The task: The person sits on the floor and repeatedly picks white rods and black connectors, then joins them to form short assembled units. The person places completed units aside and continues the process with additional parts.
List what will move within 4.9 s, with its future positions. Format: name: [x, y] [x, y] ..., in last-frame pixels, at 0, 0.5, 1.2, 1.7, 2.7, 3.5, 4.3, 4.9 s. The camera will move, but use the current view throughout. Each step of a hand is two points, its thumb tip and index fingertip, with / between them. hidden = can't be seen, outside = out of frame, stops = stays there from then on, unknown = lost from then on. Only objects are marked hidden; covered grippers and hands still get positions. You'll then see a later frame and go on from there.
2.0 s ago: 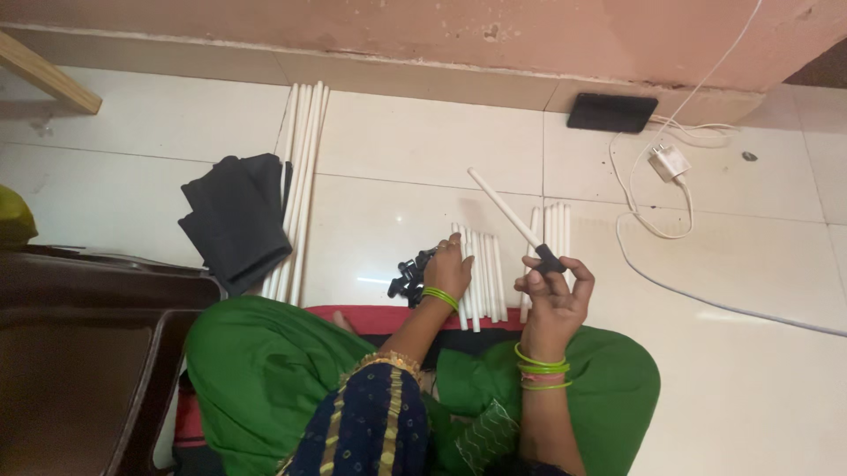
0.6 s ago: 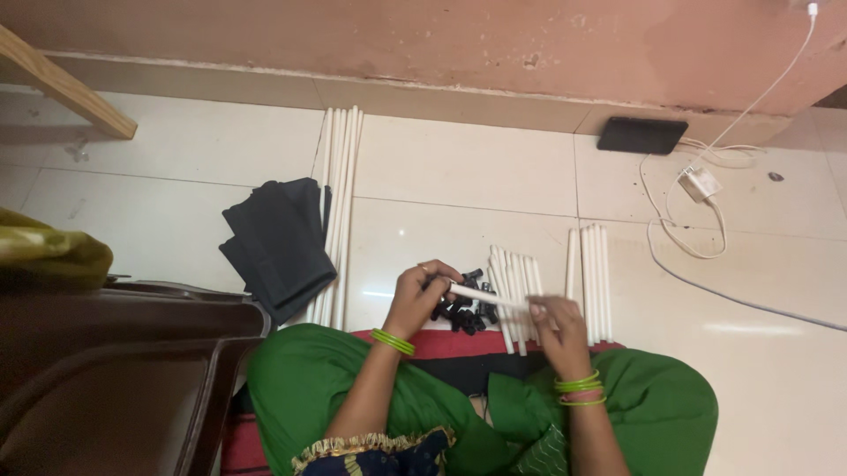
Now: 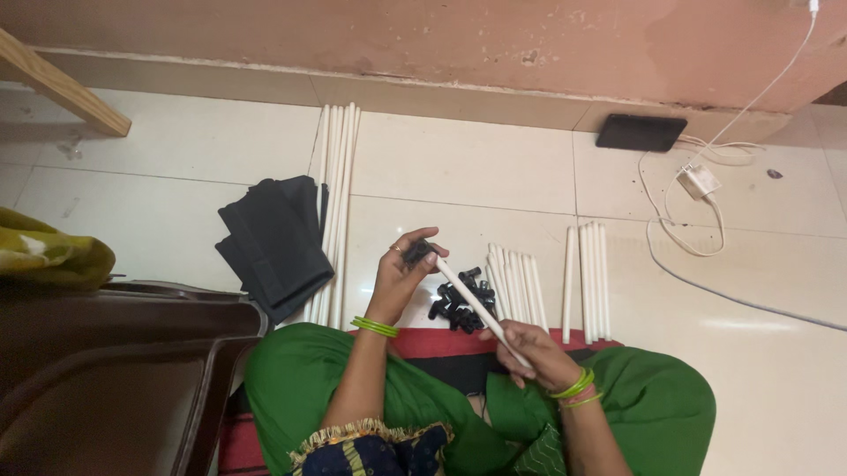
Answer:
white rod: [480, 311] [476, 303] [574, 264] [587, 277] hidden hidden hidden hidden
black connector: [418, 251] [414, 250] [383, 249] [391, 256] [393, 257] [419, 262] [447, 295] hidden
left hand: [435, 255]/[437, 232] [428, 252]/[431, 238] [397, 244]/[393, 236] [406, 253]/[400, 245] [408, 253]/[403, 245] [433, 265]/[428, 251] [460, 297]/[454, 289] [462, 343]/[460, 341]
right hand: [509, 332]/[486, 340] [500, 334]/[486, 331] [587, 310]/[593, 294] [588, 311]/[600, 300] [569, 307]/[598, 287] [564, 299]/[608, 281] [559, 296]/[594, 275] [560, 294]/[594, 275]

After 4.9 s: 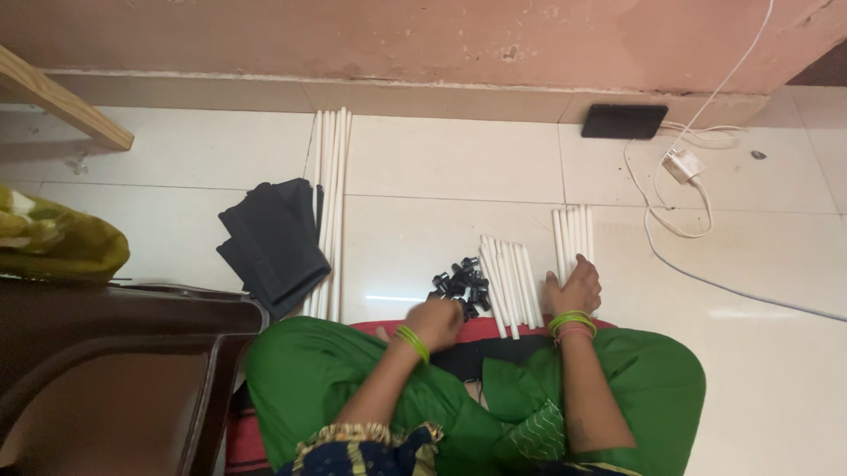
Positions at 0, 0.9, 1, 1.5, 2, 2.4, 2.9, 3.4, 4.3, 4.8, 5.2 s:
left hand: [456, 324]/[454, 322] [516, 460]/[509, 427] [514, 466]/[515, 429] [502, 463]/[521, 431] [511, 467]/[526, 427] [430, 370]/[405, 352] [400, 432]/[362, 426] [440, 439]/[422, 413] [443, 300]/[435, 301] [423, 263]/[425, 268] [442, 275]/[440, 281]
right hand: [549, 275]/[581, 255] [548, 273]/[578, 253] [548, 273]/[578, 253] [545, 273]/[573, 252] [547, 274]/[572, 253] [554, 275]/[578, 256] [560, 277]/[579, 260] [538, 281]/[545, 265] [528, 298]/[528, 287] [513, 285]/[515, 284] [499, 291]/[508, 290]

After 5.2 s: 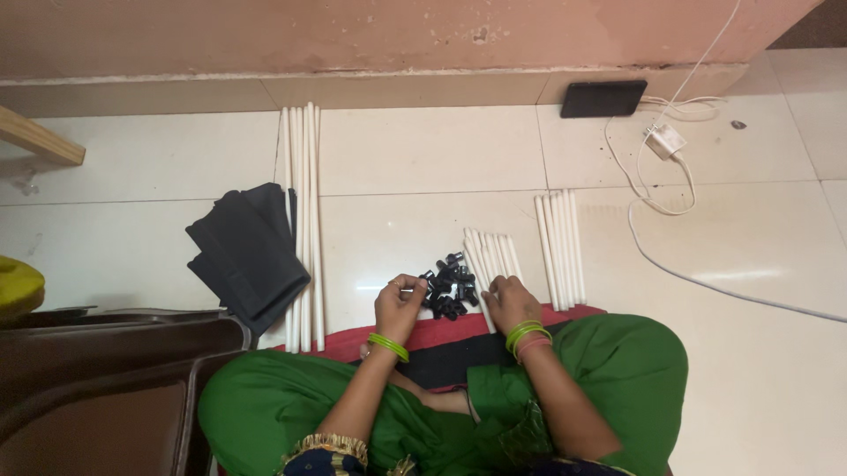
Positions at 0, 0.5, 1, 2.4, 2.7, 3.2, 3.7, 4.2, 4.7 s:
short white rod: [479, 283] [479, 283] [475, 280] [458, 302] [458, 304] [458, 304] [458, 304] [464, 308] [459, 314]
black connector: hidden [426, 289] [435, 286] [405, 258] [406, 260] [410, 256] [423, 259] [436, 265] [437, 267]
left hand: [424, 282]/[423, 288] [430, 290]/[426, 279] [446, 293]/[433, 278] [398, 255]/[404, 251] [394, 254]/[407, 256] [409, 261]/[410, 245] [426, 267]/[427, 253] [441, 276]/[439, 250] [441, 280]/[438, 259]
right hand: [484, 292]/[494, 291] [484, 291]/[494, 293] [483, 291]/[492, 292] [469, 312]/[452, 313] [466, 313]/[450, 313] [468, 312]/[451, 313] [469, 308]/[453, 313] [474, 311]/[471, 305] [469, 315]/[455, 324]

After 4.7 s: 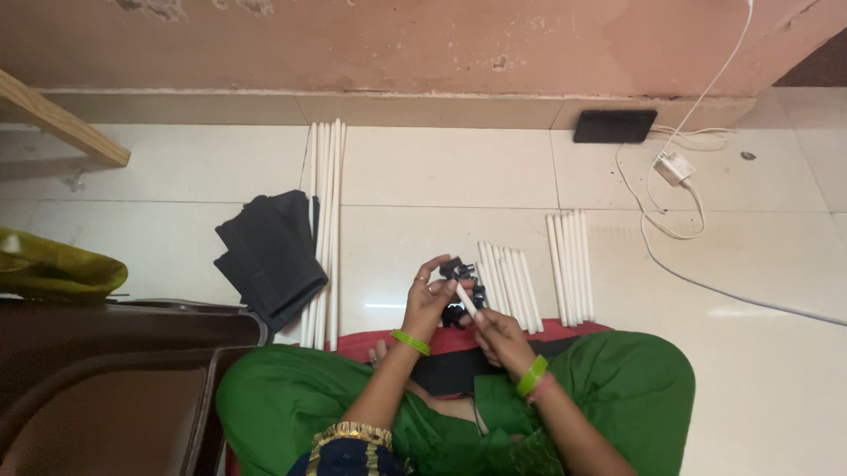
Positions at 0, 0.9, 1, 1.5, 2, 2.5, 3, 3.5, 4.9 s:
short white rod: [472, 311] [393, 295] stops
black connector: [453, 268] [397, 255] stops
short white rod: hidden [488, 280] [488, 280] [504, 282] [511, 297] [475, 305] [472, 303] [480, 303] [374, 299]
black connector: hidden hidden hidden hidden [456, 265] [438, 268] [444, 265] [451, 270] [360, 253]
left hand: [455, 283]/[453, 264] [404, 282]/[392, 262] [419, 279]/[414, 259] [447, 292]/[453, 274] [448, 274]/[444, 263] [425, 269]/[430, 251] [446, 280]/[443, 257] [454, 285]/[449, 264] [365, 266]/[358, 257]
right hand: [480, 319]/[466, 327] [491, 315]/[497, 296] [492, 310]/[500, 290] [506, 297]/[505, 287] [520, 286]/[497, 293] [485, 310]/[470, 315] [484, 311]/[472, 315] [488, 313]/[491, 308] [518, 295]/[521, 290]

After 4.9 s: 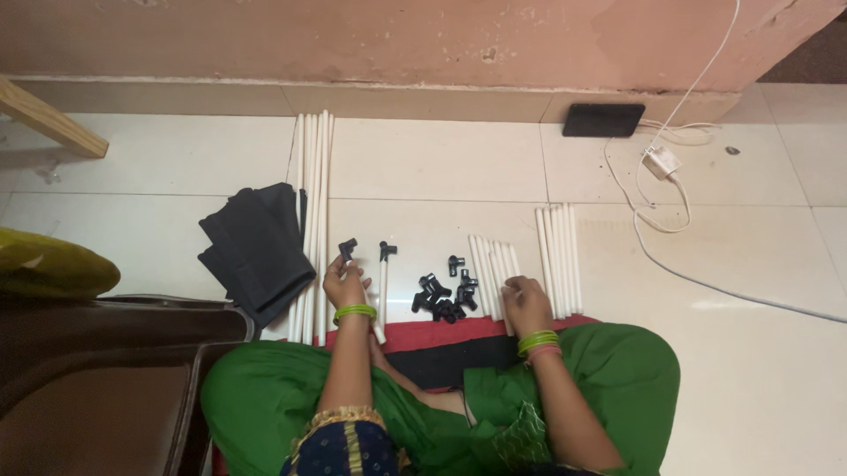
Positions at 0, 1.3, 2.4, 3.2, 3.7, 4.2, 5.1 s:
short white rod: hidden [493, 283] [460, 301] [454, 301] [465, 340] [393, 294] [377, 279]
black connector: hidden [450, 254] [429, 263] [421, 272] [437, 282] [379, 233] [372, 245]
left hand: [353, 262]/[345, 253] [448, 260]/[444, 251] [432, 275]/[426, 254] [430, 279]/[424, 261] [442, 291]/[445, 270] [386, 262]/[380, 248] [428, 286]/[423, 271]
right hand: [507, 288]/[510, 283] [495, 299]/[507, 296] [474, 315]/[469, 302] [470, 323]/[467, 301] [473, 340]/[452, 340] [484, 308]/[480, 306] [480, 309]/[494, 307]

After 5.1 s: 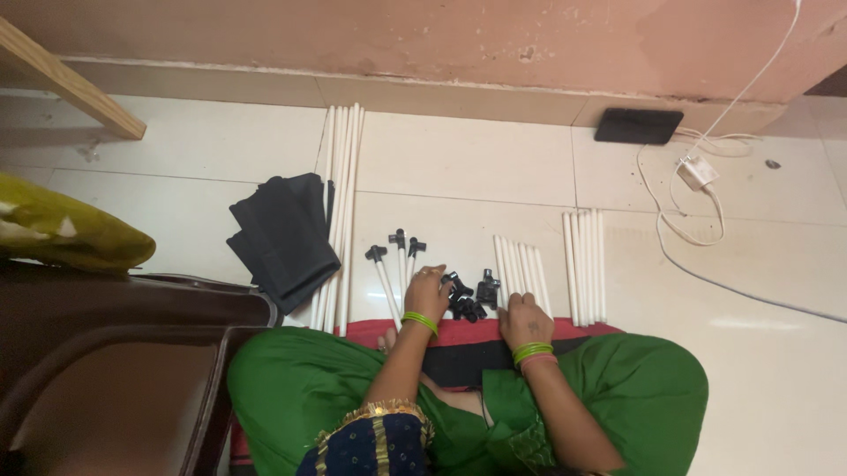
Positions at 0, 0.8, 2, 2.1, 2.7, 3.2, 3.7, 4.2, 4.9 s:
short white rod: [502, 274] [501, 291] [483, 297] [485, 297] [483, 320] [406, 296] [400, 273] stops
black connector: [447, 280] [446, 257] [454, 260] [454, 260] [462, 268] [384, 239] stops
black connector: hidden hidden hidden hidden hidden [432, 286] [432, 286] [436, 282] [448, 260]
left hand: [449, 282]/[444, 266] [430, 258]/[436, 250] [458, 268]/[449, 255] [459, 268]/[449, 258] [463, 274]/[458, 262] [399, 259]/[371, 234] [411, 272]/[399, 249] [433, 287]/[432, 275] [450, 265]/[440, 255]
right hand: [499, 309]/[513, 308] [512, 329]/[499, 312] [497, 315]/[499, 308] [498, 315]/[501, 307] [493, 329]/[477, 337] [510, 302]/[514, 295] [506, 303]/[515, 299] [508, 300]/[516, 302] [517, 289]/[517, 288]

